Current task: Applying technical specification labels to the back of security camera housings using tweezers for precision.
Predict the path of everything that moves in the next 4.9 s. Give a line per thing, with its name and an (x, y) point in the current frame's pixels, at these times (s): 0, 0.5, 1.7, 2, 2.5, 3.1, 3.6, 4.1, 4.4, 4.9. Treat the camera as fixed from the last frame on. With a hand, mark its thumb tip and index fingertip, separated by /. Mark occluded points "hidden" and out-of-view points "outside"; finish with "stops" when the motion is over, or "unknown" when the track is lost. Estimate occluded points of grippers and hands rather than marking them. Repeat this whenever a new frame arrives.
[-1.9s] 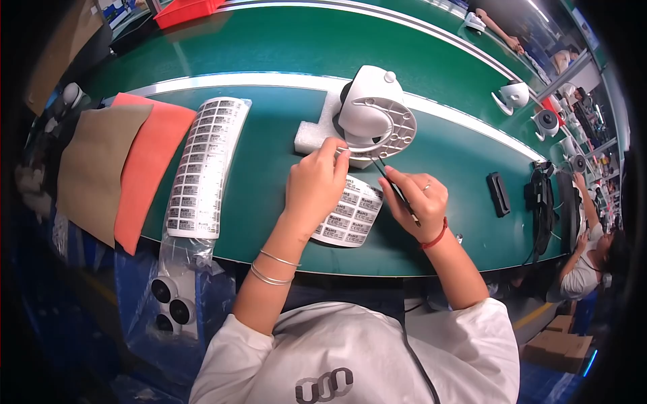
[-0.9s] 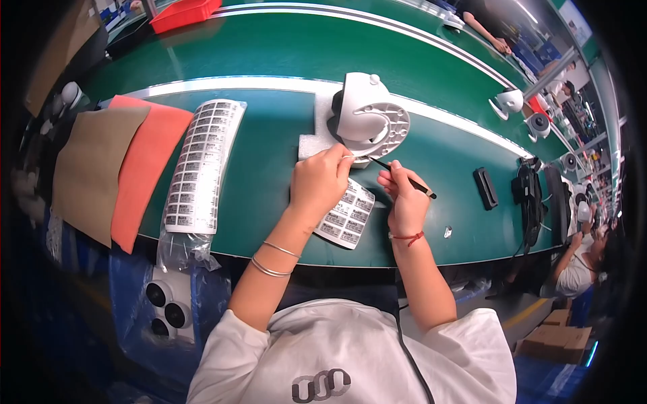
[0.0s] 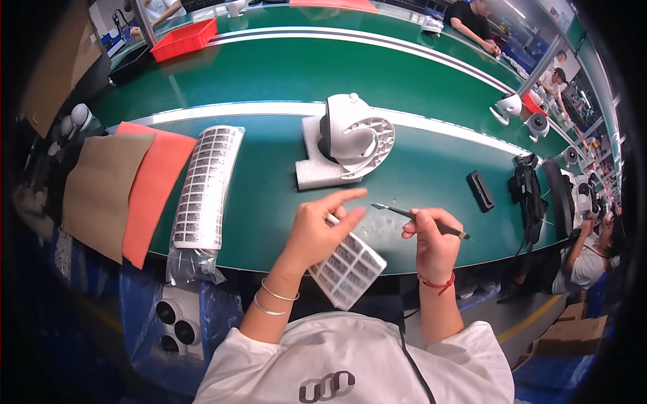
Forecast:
black tweezers: (420, 218) (409, 256) (420, 297) (468, 269) (416, 308) (471, 221) (397, 283) (402, 268) (414, 255) (440, 247)
small sheet of labels: (347, 268) (341, 292) (321, 341) (314, 324) (358, 333) (346, 323) (340, 271) (344, 263) (350, 263) (350, 252)
small printed label: (378, 206) (369, 226) (363, 290) (320, 262) (386, 283) hidden hidden hidden hidden hidden
left hand: (361, 211)/(361, 193) (360, 231)/(363, 238) (333, 278)/(332, 295) (312, 268)/(312, 272) (376, 290)/(379, 280) (351, 272)/(356, 255) (338, 274)/(314, 230) (347, 271)/(339, 263) (354, 253)/(349, 247) (343, 239)/(339, 222)
right hand: (420, 212)/(411, 212) (400, 247)/(405, 245) (432, 294)/(437, 291) (449, 268)/(458, 248) (397, 282)/(405, 278) (454, 230)/(473, 215) (363, 280)/(361, 265) (367, 264)/(365, 247) (381, 243)/(377, 241) (423, 255)/(422, 237)

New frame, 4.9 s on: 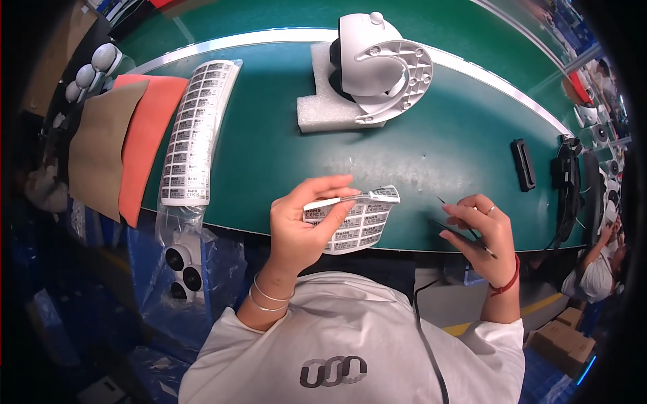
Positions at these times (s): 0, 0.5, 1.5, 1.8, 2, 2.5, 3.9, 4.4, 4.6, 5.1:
black tweezers: (468, 228) (444, 254) (464, 218) (475, 174) (438, 164) (434, 148) (419, 55) (382, 1) (377, 5) outside
small sheet of labels: (356, 220) (371, 222) (371, 226) (367, 223) (363, 212) (355, 223) (357, 226) (323, 238) (323, 242) (272, 232)
white security camera: (380, 67) (380, 67) (380, 67) (380, 67) (380, 67) (380, 67) (385, 65) outside outside (451, 10)
small printed label: hidden hidden (395, 203) (406, 158) (398, 128) (383, 117) hidden hidden hidden hidden
left hand: (349, 202)/(346, 180) (364, 220)/(353, 176) (360, 222)/(364, 183) (352, 220)/(359, 173) (355, 196)/(351, 135) (345, 197)/(345, 155) (352, 193)/(348, 151) (319, 210)/(309, 174) (317, 212)/(310, 180) (276, 223)/(259, 197)
right hand: (446, 233)/(450, 212) (415, 244)/(416, 229) (438, 218)/(427, 207) (451, 175)/(443, 165) (441, 166)/(430, 151) (426, 141)/(417, 135) (414, 73)/(417, 53) (388, 2)/(394, 2) (376, 8)/(386, 9) (190, 43)/(179, 37)

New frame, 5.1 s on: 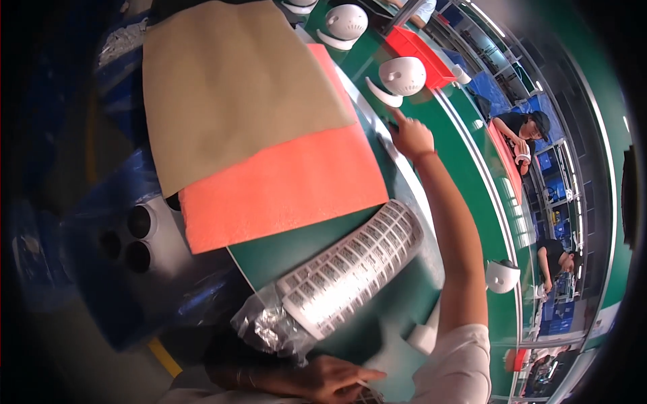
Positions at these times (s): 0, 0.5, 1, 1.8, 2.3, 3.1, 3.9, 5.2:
black tweezers: (475, 220) (466, 163) (477, 348) (423, 403) outside outside (426, 386) outside
small sheet of labels: (366, 395) (366, 393) (388, 394) (390, 399) (384, 401) (385, 393) (373, 392) (372, 393)
white security camera: (401, 78) (456, 153) (480, 347) (469, 337) stops
small printed label: hidden hidden hidden hidden hidden (404, 384) (438, 352) (446, 357)
left hand: (362, 385)/(380, 373) (357, 391)/(373, 375) (387, 382)/(390, 372) (392, 391)/(390, 384) (389, 388)/(383, 385) (390, 383)/(391, 377) (375, 382)/(381, 372) (375, 384)/(381, 374)
right hand: (390, 131)/(389, 110) (456, 168)/(463, 165) (469, 354)/(476, 346) (406, 400)/(412, 395) (404, 399)/(407, 396) outside (427, 376)/(435, 371) (442, 375)/(451, 370)

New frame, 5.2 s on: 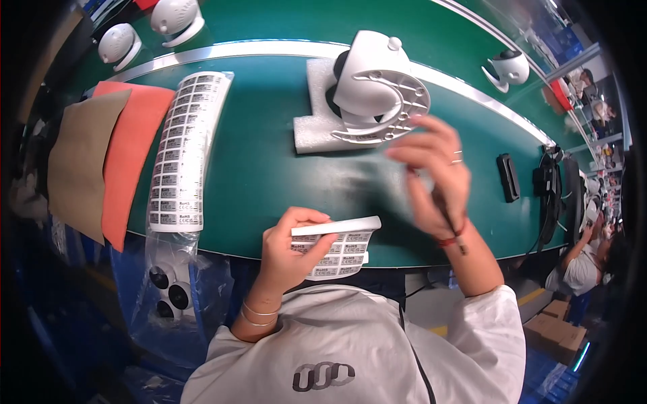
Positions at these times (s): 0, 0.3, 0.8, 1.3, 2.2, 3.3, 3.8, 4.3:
black tweezers: (445, 214) (429, 85) (393, 20) (224, 35) (421, 220) (428, 274) (411, 190) (407, 193)
small sheet of labels: (337, 247) (334, 238) (316, 227) (315, 235) (338, 233) (358, 251) (356, 256) (355, 256)
white security camera: (378, 87) (382, 83) (420, 2) (443, 15) stops
white security camera: (176, 16) (176, 16) (176, 16) (201, 2) (378, 90) stops
small printed label: hidden hidden hidden hidden hidden hidden (379, 170) (367, 140)
left hand: (331, 234)/(321, 218) (326, 223)/(307, 192) (312, 217)/(295, 190) (314, 229)/(299, 199) (322, 222)/(317, 213) (350, 235)/(329, 190) (343, 242)/(317, 188) (343, 244)/(325, 195)
right hand: (401, 163)/(395, 147) (412, 96)/(425, 78) (399, 22)/(401, 18) (231, 35)/(228, 26) (383, 210)/(392, 161) (395, 270)/(395, 253) (421, 210)/(417, 198) (401, 184)/(391, 162)

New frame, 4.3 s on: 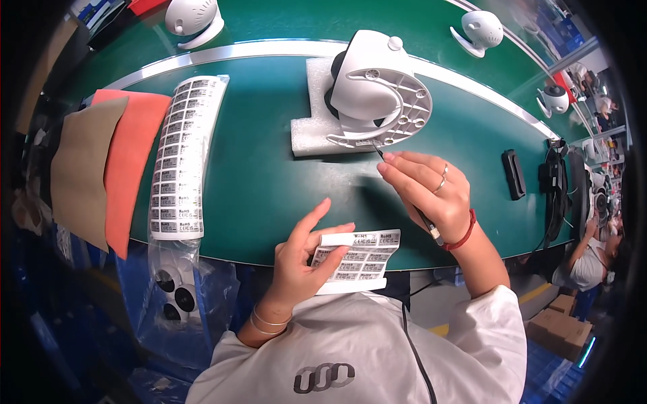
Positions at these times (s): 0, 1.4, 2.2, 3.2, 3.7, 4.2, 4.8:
black tweezers: (408, 196) (426, 87) hidden (509, 188) (465, 237) (453, 217) (469, 190)
white security camera: (377, 89) (384, 84) (519, 62) stops
left hand: (344, 248)/(324, 200) (351, 251)/(344, 211) (357, 253)/(348, 216) (335, 238)/(335, 230) (338, 233)/(336, 222) (353, 242)/(349, 230) (345, 237)/(343, 230)
right hand: (402, 187)/(390, 165) (420, 98)/(428, 83) (295, 42)/(289, 29) (465, 148)/(447, 159) (439, 225)/(442, 214) (437, 213)/(436, 191) (469, 175)/(458, 179)

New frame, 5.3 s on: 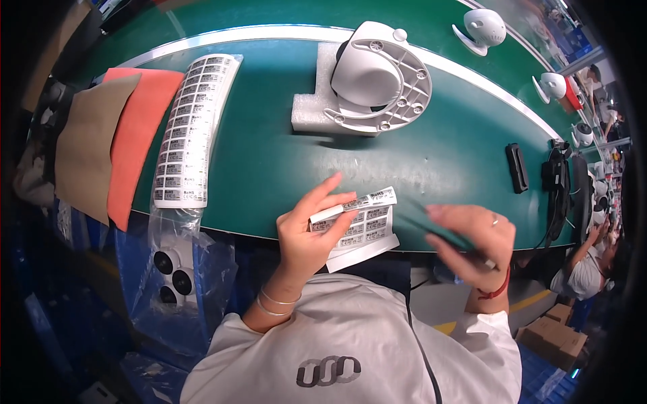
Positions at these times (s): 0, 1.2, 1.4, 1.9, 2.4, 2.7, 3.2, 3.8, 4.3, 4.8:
black tweezers: (450, 236) (393, 176) (396, 175) (395, 171) (469, 64) (438, 2) (374, 4) (365, 230) (378, 210) (415, 232)
small sheet of labels: (359, 227) (358, 232) (359, 231) (362, 234) (354, 242) (311, 273) (271, 267) (329, 243) (343, 227) (363, 244)
white security camera: (378, 78) (378, 78) (378, 78) (378, 78) (378, 78) (398, 12) outside (446, 10) stops
white security camera: (183, 282) (183, 282) (183, 282) (183, 282) (183, 282) (183, 282) (183, 282) (182, 280) (197, 294) (188, 261)
left hand: (351, 215)/(339, 177) (352, 221)/(340, 178) (354, 220)/(342, 179) (352, 220)/(341, 182) (352, 227)/(344, 194) (305, 252)/(299, 233) (266, 268)/(257, 252) (182, 266)/(170, 274) (187, 277)/(184, 292) (165, 337)/(117, 208)
right hand: (436, 230)/(437, 214) (396, 182)/(387, 158) (399, 179)/(386, 160) (390, 166)/(387, 146) (443, 81)/(437, 59) (402, 19)/(414, 13) (383, 5)/(385, 0) (339, 242)/(359, 244) (358, 231)/(379, 234) (388, 249)/(390, 241)

